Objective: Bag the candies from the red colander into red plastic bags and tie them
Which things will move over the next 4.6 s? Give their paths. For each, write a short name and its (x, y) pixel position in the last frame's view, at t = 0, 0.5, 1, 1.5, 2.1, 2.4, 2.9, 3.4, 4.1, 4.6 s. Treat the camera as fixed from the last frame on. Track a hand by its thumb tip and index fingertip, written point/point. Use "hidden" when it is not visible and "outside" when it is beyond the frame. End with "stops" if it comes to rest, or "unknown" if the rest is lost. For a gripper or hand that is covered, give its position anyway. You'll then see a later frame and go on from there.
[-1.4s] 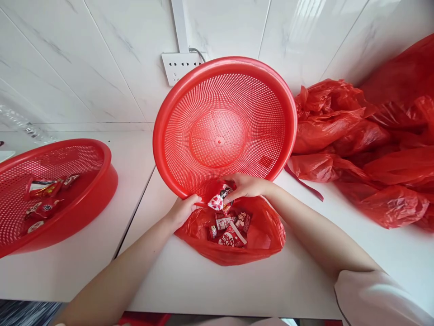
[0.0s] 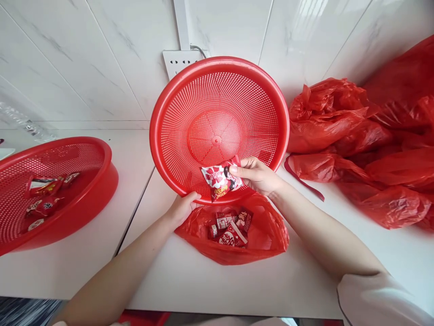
red plastic colander: (219, 130) (220, 130) (220, 130) (220, 130) (221, 129) (221, 129) (222, 129) (198, 127) (215, 57) outside
red plastic colander: (53, 193) (53, 193) (53, 193) (53, 193) (53, 193) (53, 193) (53, 193) (53, 193) (53, 193) outside
candy packet with cartoon couple: (222, 179) (242, 179) (243, 177) (237, 175) (223, 175) (221, 171) (219, 177) (228, 228) stops
left hand: (202, 196)/(209, 189) (202, 196)/(207, 190) (202, 196)/(209, 193) (203, 195)/(210, 188) (203, 195)/(208, 184) (203, 195)/(208, 184) (202, 195)/(208, 187) (189, 184)/(194, 181) (121, 169)/(84, 162) (98, 181)/(71, 183)
right hand: (232, 170)/(225, 171) (258, 164)/(252, 170) (256, 163)/(245, 164) (251, 160)/(238, 165) (240, 160)/(223, 165) (232, 186)/(224, 165) (230, 186)/(224, 163) (239, 185)/(238, 183) (254, 159)/(268, 133) (290, 137)/(315, 110)

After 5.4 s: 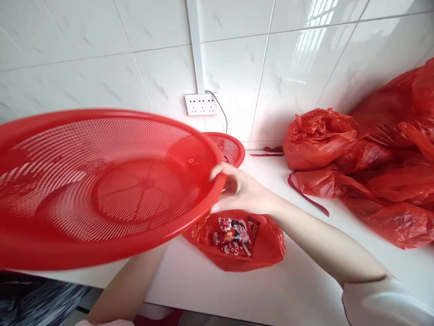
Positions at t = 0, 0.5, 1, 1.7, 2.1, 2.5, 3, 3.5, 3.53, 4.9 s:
red plastic colander: (112, 188) (94, 213) (95, 194) stops
red plastic bag: (236, 241) (236, 241) (233, 237) (231, 228) (240, 190) (233, 192) (230, 192) (238, 191) (240, 194) (255, 181)
right hand: (214, 215)/(214, 183) (140, 225)/(149, 202) (175, 203)/(166, 198) (277, 231)/(264, 217) (316, 140)/(316, 116) (252, 141)/(238, 126) (262, 153)/(266, 148) (257, 156)/(248, 153) (255, 154)/(245, 151) (326, 117)/(309, 151)

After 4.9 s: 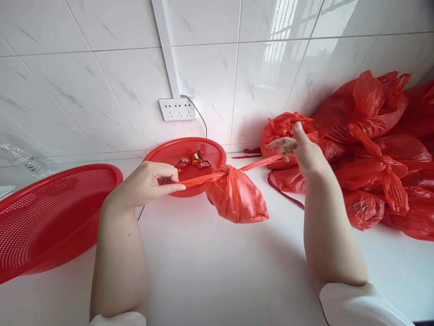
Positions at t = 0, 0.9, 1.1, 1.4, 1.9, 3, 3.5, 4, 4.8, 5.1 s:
red plastic bag: (235, 193) (250, 203) (303, 194) outside hidden outside outside outside hidden hidden
red plastic bag: hidden hidden hidden hidden hidden hidden (270, 148) (273, 159) (211, 175) (203, 166)
bundle of crumpled red bags: (288, 139) (288, 139) (288, 139) (288, 139) (288, 139) (257, 153) (258, 161) (261, 132) (257, 145) (257, 145)
left hand: (183, 186)/(170, 191) (199, 188)/(199, 180) (201, 187)/(201, 181) unknown
right hand: (294, 124)/(283, 155) (251, 198)/(235, 188) (307, 181)/(283, 172) outside unknown

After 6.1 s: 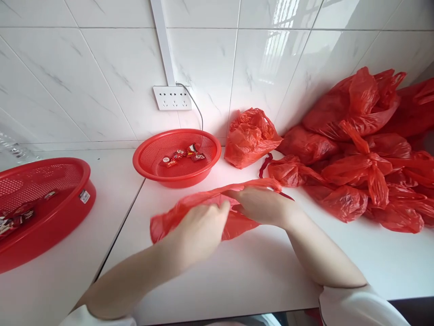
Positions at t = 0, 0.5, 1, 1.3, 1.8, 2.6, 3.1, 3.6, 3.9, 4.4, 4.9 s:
red plastic colander: (177, 157) (177, 157) (177, 157) (177, 157) (177, 157) (177, 157) (176, 158) (180, 154) (184, 152) stops
red plastic bag: (214, 210) (218, 224) (219, 206) (219, 205) (213, 207) (209, 217) (202, 233) stops
red and gold snack packet: (191, 150) (191, 150) (191, 150) (191, 150) (191, 150) (191, 150) (190, 142) (205, 172) (209, 175) (216, 175) (214, 172)
red and white candy packet with black lettering: hidden hidden hidden hidden hidden hidden (176, 148) (192, 181) (193, 183) (195, 186) (196, 186)
small red candy with round white logo: (167, 161) (167, 161) (167, 161) (167, 161) (167, 161) (167, 161) (165, 156) (178, 185) (181, 183) stops
right hand: (240, 204)/(235, 208) (244, 204)/(231, 190) (227, 196)/(225, 201) (247, 209)/(241, 210) (226, 203)/(212, 199) (238, 222)/(216, 201) (220, 208)/(208, 203) (218, 179)/(213, 182) (214, 179)/(216, 175) (211, 177)/(215, 174) (209, 165)/(206, 166)

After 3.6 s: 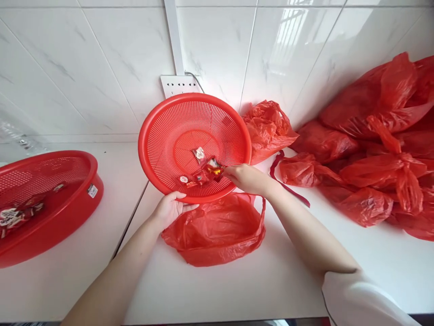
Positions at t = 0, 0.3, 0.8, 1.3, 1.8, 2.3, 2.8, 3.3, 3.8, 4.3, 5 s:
red plastic colander: (195, 149) (201, 146) (206, 145) (202, 145) stops
red and gold snack packet: (214, 168) (217, 171) (225, 171) (225, 168) (227, 169) (226, 170) (226, 173) (221, 183) (217, 230) stops
red and white candy packet with black lettering: (201, 177) (202, 179) (205, 182) (206, 182) (206, 183) (205, 182) (206, 182) (205, 182) (206, 183) (209, 192) (216, 174)
dark red candy packet: hidden hidden hidden hidden hidden hidden hidden hidden (217, 176) (226, 175) hidden
left hand: (187, 195)/(195, 190) (191, 199)/(199, 195) (194, 200)/(201, 197) (192, 199)/(200, 195) (192, 199)/(201, 196) (191, 199)/(200, 193) (191, 198)/(200, 194) (191, 198)/(200, 194) (193, 200)/(201, 198) (193, 199)/(203, 192) (193, 200)/(202, 198)
right hand: (230, 176)/(223, 179) (224, 176)/(226, 171) (221, 173)/(225, 170) (222, 161)/(217, 162) (224, 163)/(227, 169) (223, 160)/(220, 159) (222, 166)/(219, 165) (219, 169)/(225, 182) (220, 182)/(215, 183) (215, 211)/(200, 191) (220, 172)/(216, 166)

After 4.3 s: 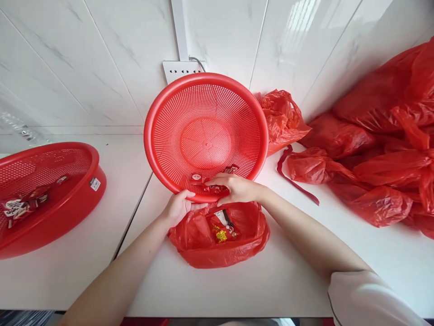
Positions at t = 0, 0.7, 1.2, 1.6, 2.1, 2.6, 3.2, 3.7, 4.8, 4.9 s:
red plastic colander: (206, 138) (208, 137) (209, 137) (208, 137) (208, 137) (216, 137) stops
red and white candy packet with black lettering: (213, 187) (222, 168) (226, 169) (224, 172) (213, 191) (208, 225) stops
small red candy with round white logo: (197, 177) (198, 178) (198, 178) (198, 178) (197, 178) (200, 180) (216, 181) (216, 188) (217, 180) (219, 177)
right hand: (220, 207)/(205, 186) (226, 166)/(221, 160) (224, 168)/(222, 160) (221, 174)/(218, 163) (214, 187)/(216, 187) (209, 196)/(203, 174) (215, 181)/(211, 171) (213, 189)/(211, 182) (214, 189)/(208, 178) (213, 186)/(212, 170)

